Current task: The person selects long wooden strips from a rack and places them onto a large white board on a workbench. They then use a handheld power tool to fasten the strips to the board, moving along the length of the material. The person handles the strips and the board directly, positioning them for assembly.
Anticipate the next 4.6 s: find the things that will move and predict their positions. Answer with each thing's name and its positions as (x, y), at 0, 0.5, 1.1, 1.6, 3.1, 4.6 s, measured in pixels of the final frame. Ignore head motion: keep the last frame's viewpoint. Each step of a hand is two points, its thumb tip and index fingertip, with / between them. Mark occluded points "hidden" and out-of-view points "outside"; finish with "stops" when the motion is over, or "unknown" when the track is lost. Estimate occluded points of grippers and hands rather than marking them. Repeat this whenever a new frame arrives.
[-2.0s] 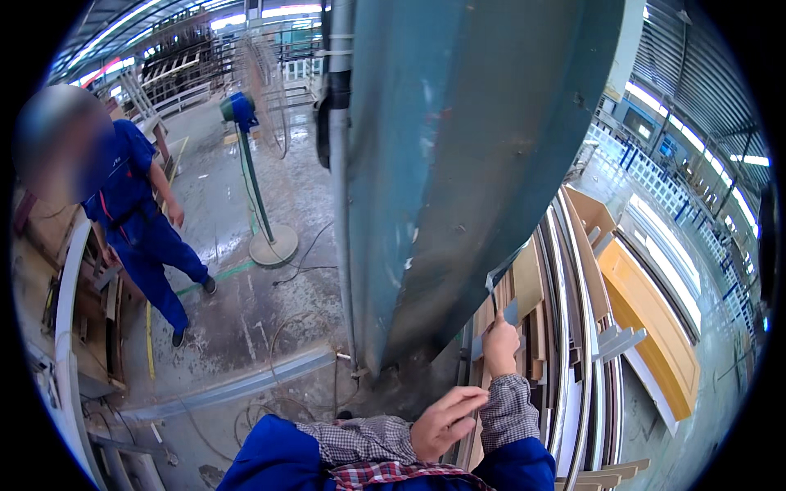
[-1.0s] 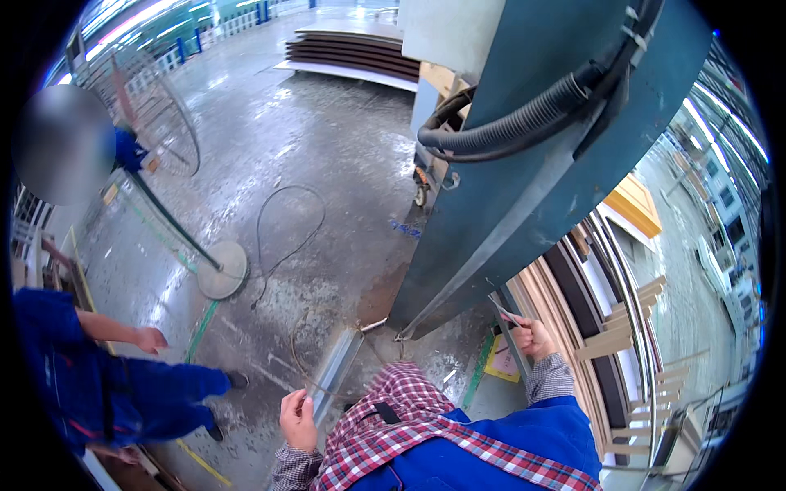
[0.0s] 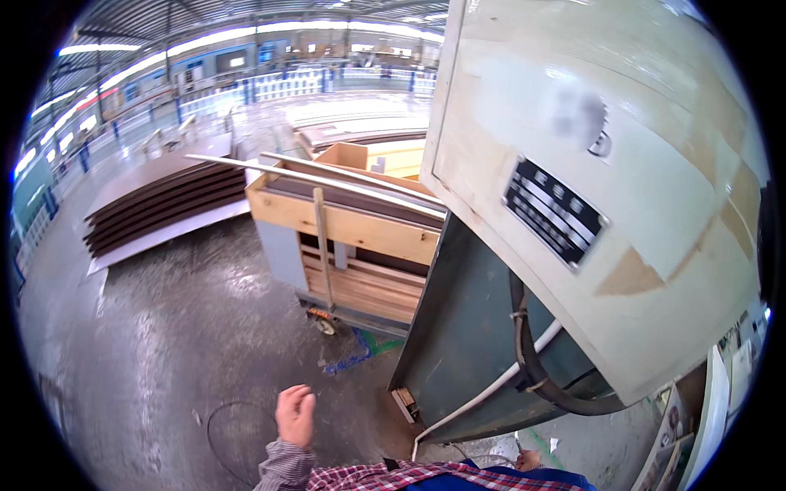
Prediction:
slim metal knife: (518, 446) (412, 428) (434, 220) (393, 208) (365, 195) (308, 189)
left hand: (308, 398)/(306, 392) (246, 311)/(247, 307) (252, 251)/(255, 247) (241, 226)/(245, 225) (214, 168)/(224, 166) (210, 169)/(223, 168)
right hand: (520, 451)/(522, 453) (413, 437)/(410, 439) (427, 234)/(436, 231) (388, 220)/(395, 221) (351, 203)/(358, 209) (297, 199)/(307, 199)

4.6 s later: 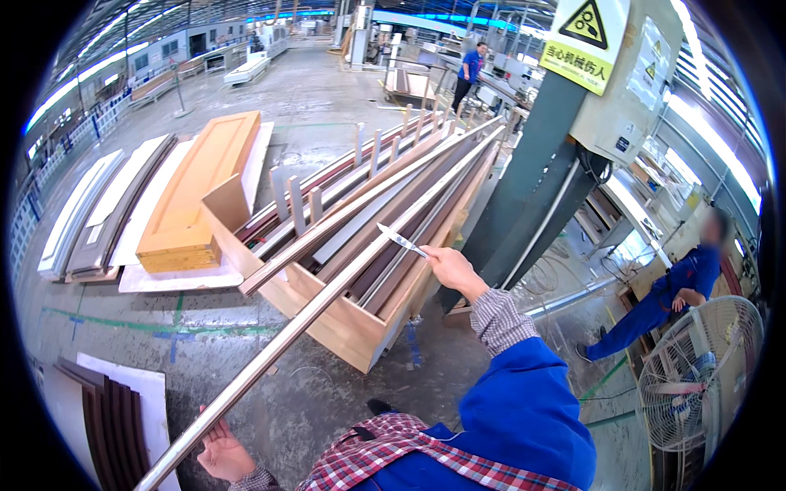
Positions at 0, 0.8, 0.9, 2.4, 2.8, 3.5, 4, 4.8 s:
slim metal knife: (404, 243) (344, 309) (344, 312) (203, 461) (174, 487) outside (406, 357) (521, 206)
left hand: (204, 445)/(200, 415) (191, 483)/(183, 454) (189, 484)/(181, 455) outside/(168, 480) outside outside outside/(242, 478) (311, 423)/(315, 425)
right hand: (430, 258)/(423, 249) (380, 337)/(370, 319) (380, 338)/(371, 320) outside/(231, 471) outside outside (423, 398)/(416, 376) (511, 215)/(516, 215)

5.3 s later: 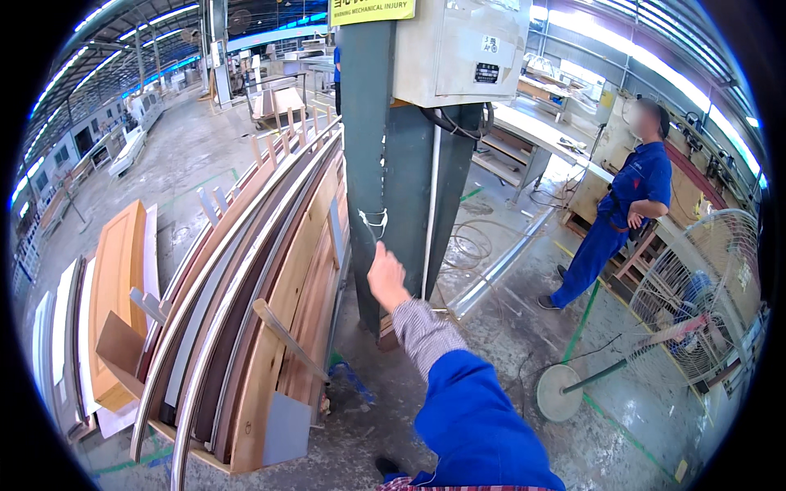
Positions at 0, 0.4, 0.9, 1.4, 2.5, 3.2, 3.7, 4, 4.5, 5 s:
slim metal knife: (371, 231) (393, 197) (278, 314) (189, 480) hidden hidden hidden hidden (394, 427) (433, 219)
right hand: (378, 261)/(383, 245) (415, 225)/(407, 205) (337, 355)/(326, 332) outside/(214, 487) unknown

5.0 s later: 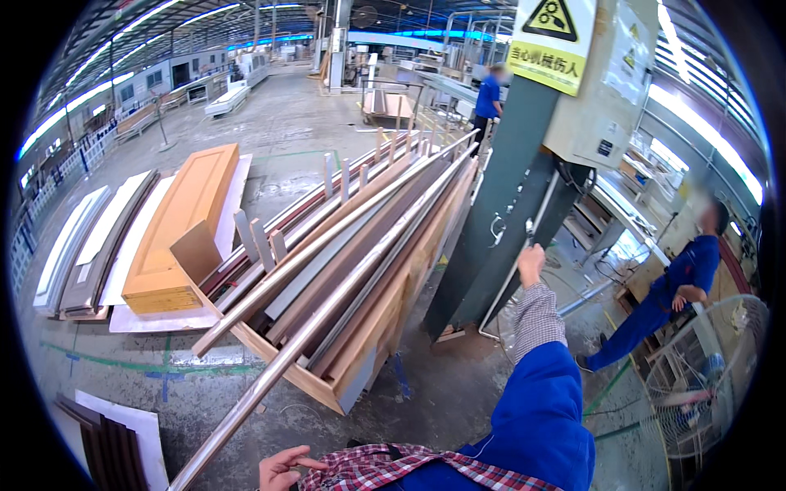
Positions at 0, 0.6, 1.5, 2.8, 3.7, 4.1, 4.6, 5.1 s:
slim metal knife: (529, 233) (494, 217) (438, 160) (424, 176) (401, 194) (390, 202) (378, 210) (441, 207)
left hand: (296, 473)/(306, 449) (348, 371)/(342, 354) (429, 265)/(421, 252) (419, 267)/(407, 256) (398, 302)/(384, 281) (397, 311)/(375, 294) (390, 323)/(369, 305) (381, 341)/(365, 321)
right hand: (527, 248)/(528, 251) (488, 245)/(495, 235) (443, 161)/(443, 165) (436, 180)/(434, 182) (418, 197)/(416, 198) (409, 202)/(406, 204) (399, 210)/(396, 212) (467, 228)/(459, 227)

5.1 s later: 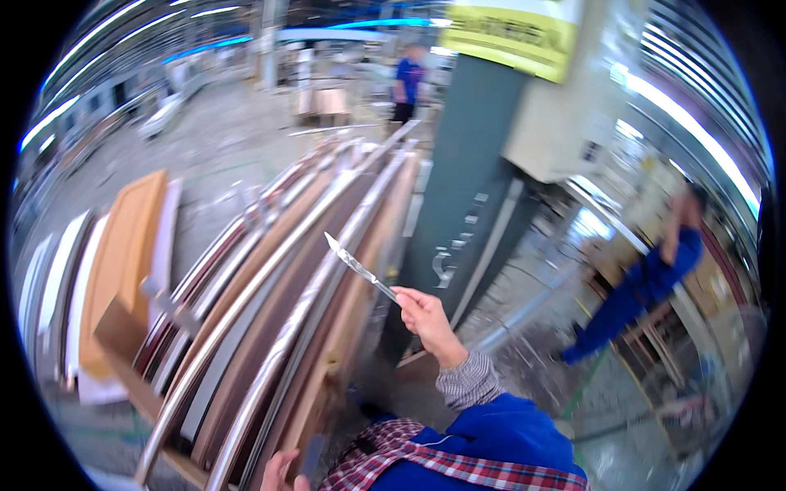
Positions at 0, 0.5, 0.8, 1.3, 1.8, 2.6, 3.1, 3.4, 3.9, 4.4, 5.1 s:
slim metal knife: (360, 269) (468, 255) (449, 273) (310, 242) (313, 240) (281, 286) (263, 306) (252, 329) (224, 375) (196, 423) (165, 482)
left hand: (302, 477)/(279, 453) (310, 476)/(297, 449) (302, 484)/(287, 457) outside/(283, 467) (287, 490)/(258, 470) outside outside outside outside outside unknown
right hand: (399, 298)/(389, 293) (459, 282)/(470, 273) (435, 315)/(445, 298) (332, 247)/(330, 243) (332, 245)/(330, 243) (307, 290)/(304, 286) (289, 313)/(287, 308) (279, 342)/(277, 332) (258, 385)/(254, 374) (230, 436)/(225, 422) outside/(188, 479)

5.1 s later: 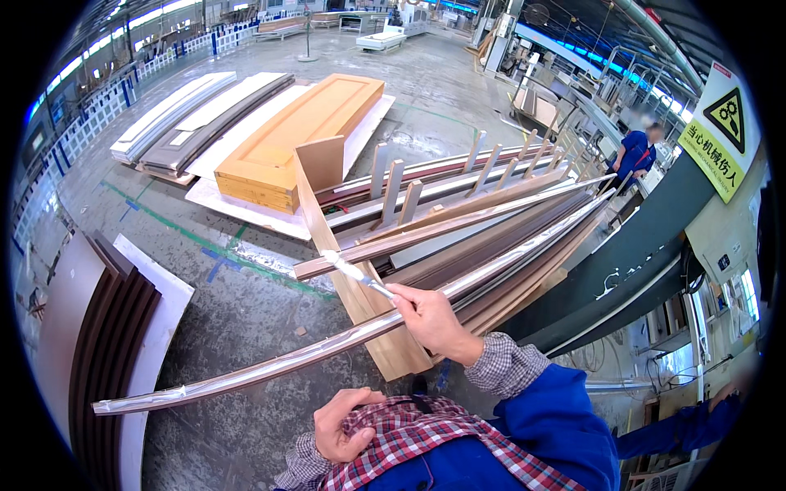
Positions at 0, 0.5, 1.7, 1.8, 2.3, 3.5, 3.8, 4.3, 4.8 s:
slim metal knife: (360, 276) (537, 261) (639, 275) (642, 270) (650, 277) (651, 293) (629, 269) (585, 230) (579, 228)
right hand: (398, 300)/(392, 288) (551, 307)/(548, 291) (628, 305)/(637, 294) (633, 300)/(641, 289) (653, 311)/(657, 302) (649, 317)/(646, 311) (625, 301)/(629, 293) (585, 249)/(583, 251) (583, 247)/(584, 243)

